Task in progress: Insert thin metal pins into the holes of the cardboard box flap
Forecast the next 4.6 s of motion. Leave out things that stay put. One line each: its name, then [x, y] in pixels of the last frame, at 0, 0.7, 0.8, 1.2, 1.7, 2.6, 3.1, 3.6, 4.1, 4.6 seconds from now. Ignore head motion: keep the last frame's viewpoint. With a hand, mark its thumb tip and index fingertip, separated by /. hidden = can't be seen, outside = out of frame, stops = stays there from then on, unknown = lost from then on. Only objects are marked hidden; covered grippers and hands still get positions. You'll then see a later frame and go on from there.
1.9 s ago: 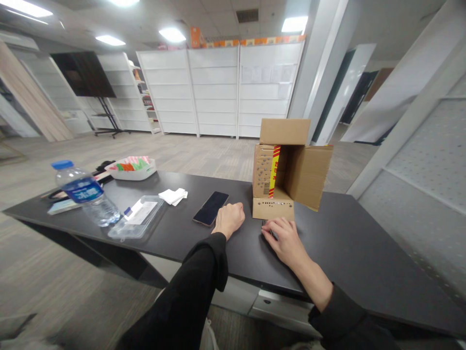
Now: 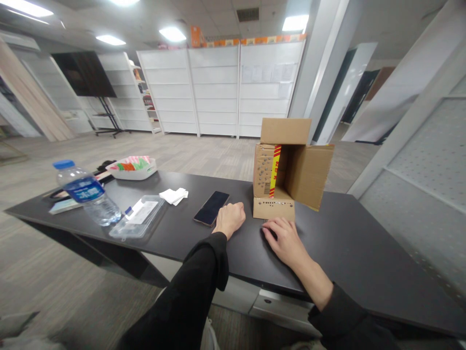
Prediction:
right hand: [265, 229]/[262, 229] [275, 219]/[268, 218] [276, 216]/[269, 215] [278, 203]/[274, 202] [279, 205]/[277, 202] stops

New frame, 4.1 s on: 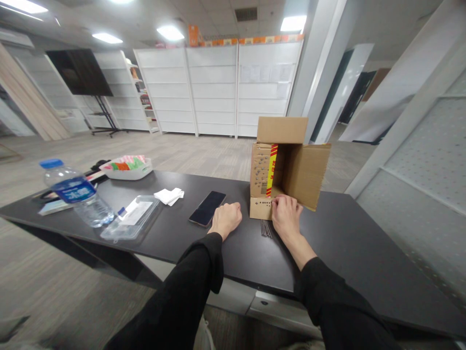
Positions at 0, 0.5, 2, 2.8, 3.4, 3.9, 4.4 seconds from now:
thin metal pin: [275, 202] [274, 203] [274, 201] [275, 200] [268, 210] [258, 227] [258, 227]
right hand: [275, 202]/[274, 202] [275, 202]/[275, 202] [275, 202]/[271, 200] [276, 200]/[275, 200] [270, 212]/[269, 215] [260, 230]/[260, 235] [259, 231]/[260, 237]

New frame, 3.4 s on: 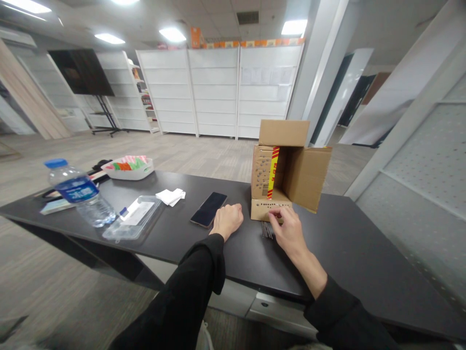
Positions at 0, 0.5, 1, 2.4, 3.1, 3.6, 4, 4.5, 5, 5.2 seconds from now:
thin metal pin: [269, 212] [260, 229] stops
right hand: [271, 214]/[270, 216] [261, 231]/[261, 236] [260, 232]/[261, 238] [261, 235]/[259, 237] stops

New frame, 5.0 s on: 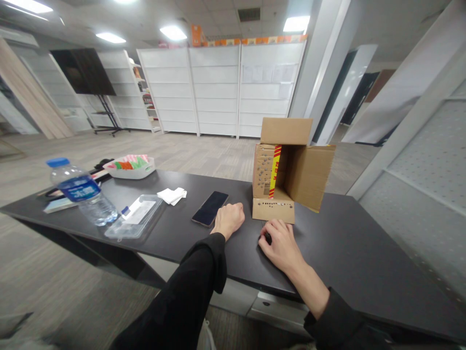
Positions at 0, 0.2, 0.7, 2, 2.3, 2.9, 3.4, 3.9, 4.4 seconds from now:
right hand: [265, 236]/[263, 238] [264, 236]/[262, 238] [262, 231]/[261, 231] [283, 207]/[281, 202] stops

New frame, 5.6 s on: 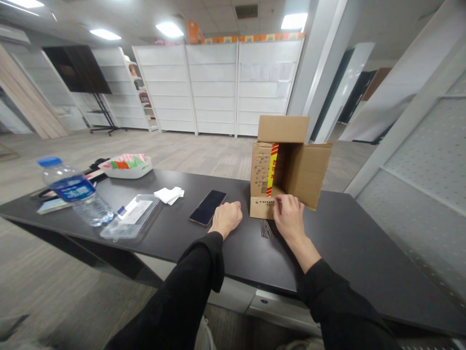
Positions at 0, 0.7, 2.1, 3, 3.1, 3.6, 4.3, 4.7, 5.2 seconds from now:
thin metal pin: [276, 199] [276, 201] [273, 231] [271, 233] stops
right hand: [278, 203]/[276, 201] [279, 204]/[275, 203] [278, 236]/[274, 235] [276, 238]/[271, 236] stops

